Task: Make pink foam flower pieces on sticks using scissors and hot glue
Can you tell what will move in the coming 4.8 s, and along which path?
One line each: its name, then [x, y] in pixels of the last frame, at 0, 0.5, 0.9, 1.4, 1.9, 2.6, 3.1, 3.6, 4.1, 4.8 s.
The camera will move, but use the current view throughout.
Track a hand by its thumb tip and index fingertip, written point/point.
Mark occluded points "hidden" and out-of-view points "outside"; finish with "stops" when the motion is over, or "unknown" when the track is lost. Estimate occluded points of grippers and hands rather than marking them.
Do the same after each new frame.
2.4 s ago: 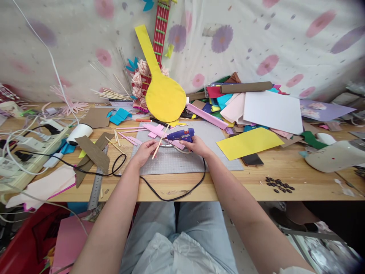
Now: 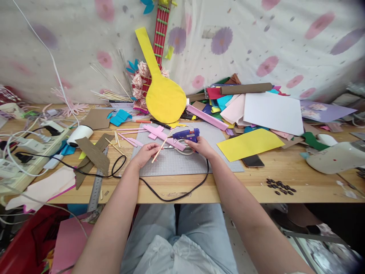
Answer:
blue hot glue gun: [188, 135] [200, 130] [208, 127] stops
wooden stick: [161, 147] [162, 146] [157, 140] [158, 130] [169, 126] [180, 124] [165, 131] [168, 130] [176, 129] [164, 127]
long pink foam strip: [164, 137] [164, 137] [164, 137] [164, 137] [164, 137] [164, 130] [155, 134] [150, 134] [163, 140] [167, 134]
left hand: [162, 148]/[162, 150] [162, 149]/[162, 150] [158, 142]/[159, 143] [162, 134]/[163, 134] [167, 130]/[170, 131] [165, 138]/[156, 127] [161, 139]/[159, 136] [155, 137]/[150, 134] [154, 139]/[157, 138] [169, 139]/[168, 138]

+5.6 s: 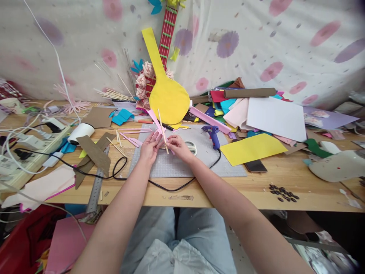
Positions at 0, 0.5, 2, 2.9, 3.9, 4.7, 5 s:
wooden stick: [163, 132] [164, 134] [156, 134] stops
long pink foam strip: [158, 127] [162, 140] [154, 133] stops
left hand: [158, 141]/[156, 131] [165, 141]/[162, 143] [160, 143]/[160, 140] [163, 142]/[161, 140] [159, 138]/[158, 140] stops
right hand: [165, 143]/[166, 146] [167, 145]/[168, 149] [165, 152]/[166, 154] [165, 152]/[167, 154] [168, 149]/[173, 147] stops

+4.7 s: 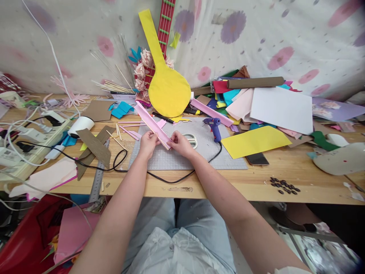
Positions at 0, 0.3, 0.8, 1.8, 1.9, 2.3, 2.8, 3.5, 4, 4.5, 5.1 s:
long pink foam strip: [153, 126] [153, 125] [152, 125] [151, 123] [150, 122] [145, 120] [153, 121] [151, 114] [150, 116] [147, 117] [145, 121]
right hand: [168, 143]/[173, 140] [167, 143]/[172, 140] [167, 143]/[172, 141] [166, 143]/[171, 138] [166, 142]/[171, 137] [166, 144]/[170, 137] [166, 142]/[173, 136] [163, 143]/[166, 142] [164, 144]/[166, 142] [164, 143]/[166, 143] [162, 145]/[165, 146]

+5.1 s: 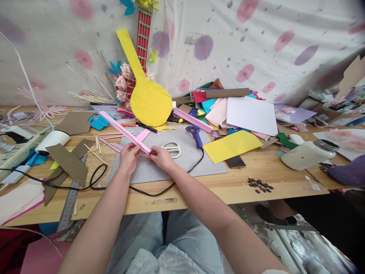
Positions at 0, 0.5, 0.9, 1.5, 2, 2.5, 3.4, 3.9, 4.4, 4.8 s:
long pink foam strip: [125, 133] [126, 134] [125, 139] [119, 138] [124, 139] [127, 140] [128, 140] [128, 130] [143, 129] [143, 132]
white-handled scissors: [173, 149] [173, 149] [162, 150] [167, 134] [156, 150] [153, 151] [160, 147] [165, 143] stops
left hand: [141, 144]/[138, 144] [142, 146]/[139, 145] [134, 144]/[133, 142] [129, 141]/[126, 138] [132, 143]/[131, 138] [136, 145]/[136, 138] [135, 144]/[135, 137] [147, 145]/[142, 146] [153, 148]/[150, 147] [152, 147]/[151, 145]
right hand: [146, 157]/[148, 157] [145, 157]/[148, 157] [166, 152]/[166, 148] [170, 143]/[173, 137] [154, 155]/[160, 149] [152, 155]/[159, 148] [156, 151]/[164, 146] [165, 145]/[167, 138] [153, 155]/[156, 143] [154, 154]/[156, 146]

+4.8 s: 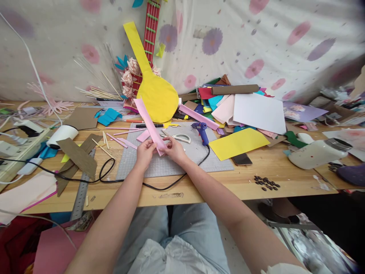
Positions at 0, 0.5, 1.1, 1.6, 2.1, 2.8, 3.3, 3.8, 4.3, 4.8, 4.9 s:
long pink foam strip: [150, 127] [148, 128] [140, 128] [143, 128] [143, 129] [135, 121] [142, 126] [142, 127] [141, 127] [143, 133] [143, 134]
right hand: [160, 149]/[162, 141] [163, 147]/[164, 138] [160, 148]/[162, 142] [158, 151]/[160, 150] [159, 150]/[161, 152] [160, 145]/[160, 149] [160, 147]/[161, 150] [160, 147]/[161, 151] [158, 150]/[161, 152] [160, 154]/[163, 155] [160, 154]/[163, 155]

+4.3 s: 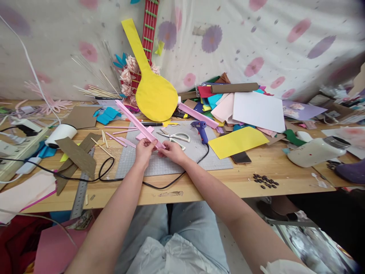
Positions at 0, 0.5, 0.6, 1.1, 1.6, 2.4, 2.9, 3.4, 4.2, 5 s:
long pink foam strip: [140, 126] [142, 132] [142, 133] [146, 130] [148, 130] [148, 131] [129, 132] [134, 133] [136, 138] [137, 140]
left hand: [158, 140]/[152, 141] [151, 139]/[152, 139] [152, 140]/[152, 140] [157, 140]/[158, 138] [157, 140]/[157, 137] [156, 140]/[156, 139] [145, 136]/[144, 137] [146, 137]/[146, 136] [137, 137]/[138, 135] [132, 139]/[134, 137]
right hand: [157, 149]/[160, 151] [159, 152]/[162, 154] [159, 153]/[163, 154] [158, 141]/[161, 145] [149, 136]/[153, 134] [149, 133]/[152, 135] [151, 147]/[153, 139] [154, 143]/[157, 144] [154, 146]/[159, 147] [158, 147]/[161, 148]

